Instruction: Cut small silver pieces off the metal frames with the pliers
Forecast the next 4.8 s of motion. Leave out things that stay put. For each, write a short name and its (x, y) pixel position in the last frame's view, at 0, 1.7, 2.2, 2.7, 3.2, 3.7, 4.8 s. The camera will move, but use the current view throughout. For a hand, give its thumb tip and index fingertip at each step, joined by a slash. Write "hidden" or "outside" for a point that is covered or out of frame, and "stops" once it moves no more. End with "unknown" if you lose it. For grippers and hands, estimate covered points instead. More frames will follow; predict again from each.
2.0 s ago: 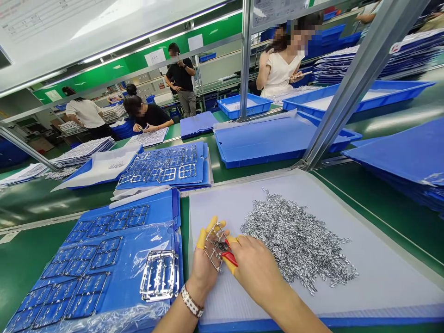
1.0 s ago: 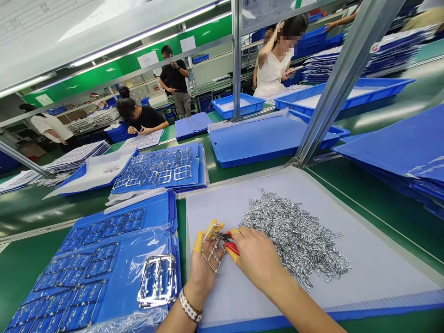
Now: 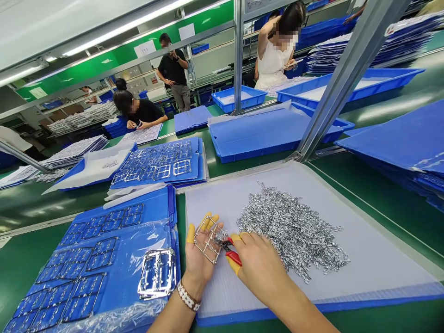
red-handled cutting pliers: (230, 251) (260, 251) (254, 250) (247, 248) (241, 247) (231, 257) (230, 258)
silver metal grid frame: (210, 240) (218, 240) (156, 275) (155, 269) stops
silver metal grid frame: (132, 215) (132, 215) (132, 215) (123, 219) (150, 234) (217, 241) (217, 241)
left hand: (194, 222)/(209, 215) (222, 242)/(223, 218) (165, 281)/(162, 244) (136, 230)/(141, 201) (129, 219)/(154, 201) (204, 219)/(223, 216) (207, 221)/(223, 217)
right hand: (234, 250)/(233, 243) (254, 250)/(250, 232) unknown

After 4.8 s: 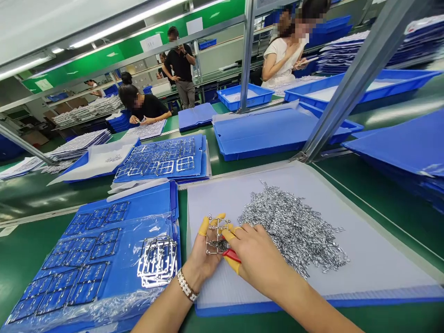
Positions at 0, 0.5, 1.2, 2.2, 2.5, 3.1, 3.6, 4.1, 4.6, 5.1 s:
red-handled cutting pliers: (230, 253) (227, 250) (224, 250) (225, 236) (224, 236) (238, 239) (235, 238) (237, 241) (233, 250) (232, 248)
right hand: (227, 249)/(227, 242) (228, 247)/(226, 239) (231, 247)/(228, 244) (228, 232)/(223, 221) (233, 233)/(226, 227) (242, 235)/(239, 226) (240, 235)/(236, 227) (243, 237)/(236, 226) (240, 248)/(236, 241) (241, 250)/(238, 246)

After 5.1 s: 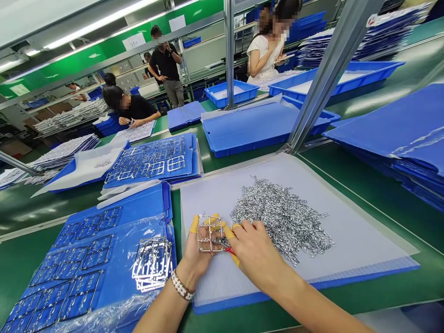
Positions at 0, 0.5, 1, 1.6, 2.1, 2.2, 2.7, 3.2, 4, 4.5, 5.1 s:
red-handled cutting pliers: (226, 244) (235, 241) (222, 224) (206, 247) (220, 229) (221, 228) (219, 228) (220, 227) (215, 237) (214, 237) (219, 246)
silver metal grid frame: (210, 234) (209, 233) (206, 223) (207, 223) (205, 233) stops
left hand: (199, 215)/(220, 216) (196, 216)/(214, 214) (219, 237)/(223, 222) (188, 221)/(193, 203) (187, 213)/(206, 208) (188, 213)/(207, 209) (191, 214)/(208, 209) (193, 215)/(208, 210) (191, 215)/(210, 211) (191, 215)/(210, 211) (185, 213)/(203, 208)
right hand: (235, 245)/(232, 241) (233, 241)/(229, 231) (212, 225)/(214, 216) (212, 244)/(202, 235) (221, 229)/(219, 216) (221, 227)/(220, 217) (218, 228)/(219, 219) (219, 227)/(221, 222) (213, 237)/(213, 228) (214, 237)/(217, 233) (220, 245)/(219, 238)

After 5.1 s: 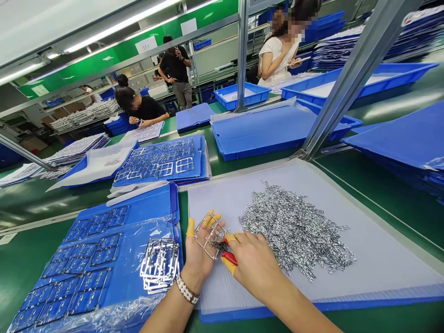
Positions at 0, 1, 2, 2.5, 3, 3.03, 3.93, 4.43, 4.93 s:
red-handled cutting pliers: (228, 253) (231, 240) (241, 242) (244, 243) (247, 243) (247, 243) (269, 251) (265, 249) (228, 246)
silver metal grid frame: (211, 236) (210, 237) (213, 238) (164, 258) (155, 253) stops
silver metal grid frame: (117, 216) (117, 216) (117, 216) (117, 216) (109, 225) (109, 225) (119, 198) (211, 240) (218, 249)
left hand: (194, 216)/(212, 212) (193, 217)/(212, 212) (200, 222)/(215, 214) (172, 267)/(165, 233) (133, 211)/(125, 204) (133, 211)/(126, 204) (133, 208)/(122, 191) (188, 221)/(206, 208) (201, 220)/(218, 214)
right hand: (229, 251)/(228, 244) (234, 239)/(234, 234) (243, 241)/(240, 231) unknown

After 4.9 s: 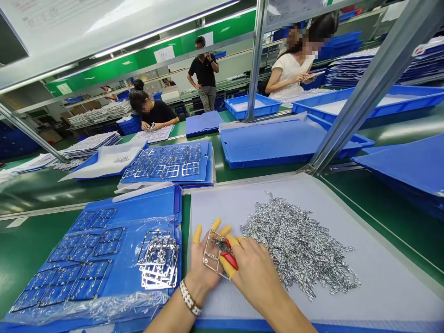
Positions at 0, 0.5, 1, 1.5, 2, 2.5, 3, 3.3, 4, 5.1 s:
red-handled cutting pliers: (228, 253) (230, 244) (224, 250) (227, 253) (225, 251) (235, 243) (232, 242) (233, 243) (232, 242) (236, 251)
silver metal grid frame: (218, 253) (215, 241) stops
right hand: (230, 253)/(227, 239) (230, 243)/(229, 229) (224, 251)/(222, 236) (226, 253)/(223, 238) (228, 252)/(226, 243) (236, 243)/(236, 234) (233, 241)/(234, 236) (233, 243)/(234, 238) (233, 241)/(234, 237) (238, 250)/(240, 244)

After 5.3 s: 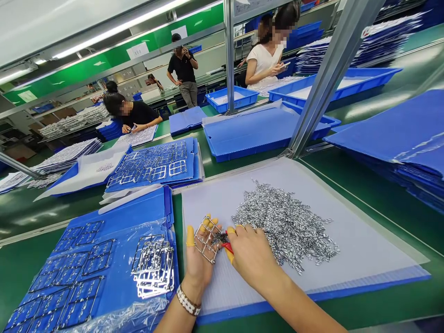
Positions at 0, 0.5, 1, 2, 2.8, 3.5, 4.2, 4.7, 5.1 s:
red-handled cutting pliers: (226, 242) (223, 253) (220, 254) (203, 274) (218, 241) (224, 237) (224, 234) (228, 243) (226, 243)
right hand: (231, 242)/(231, 238) (225, 251)/(225, 242) (225, 253)/(222, 245) (214, 271)/(198, 263) (216, 243)/(218, 236) (225, 238)/(227, 232) (227, 233)/(229, 230) (228, 242)/(232, 238) (230, 243)/(231, 239)

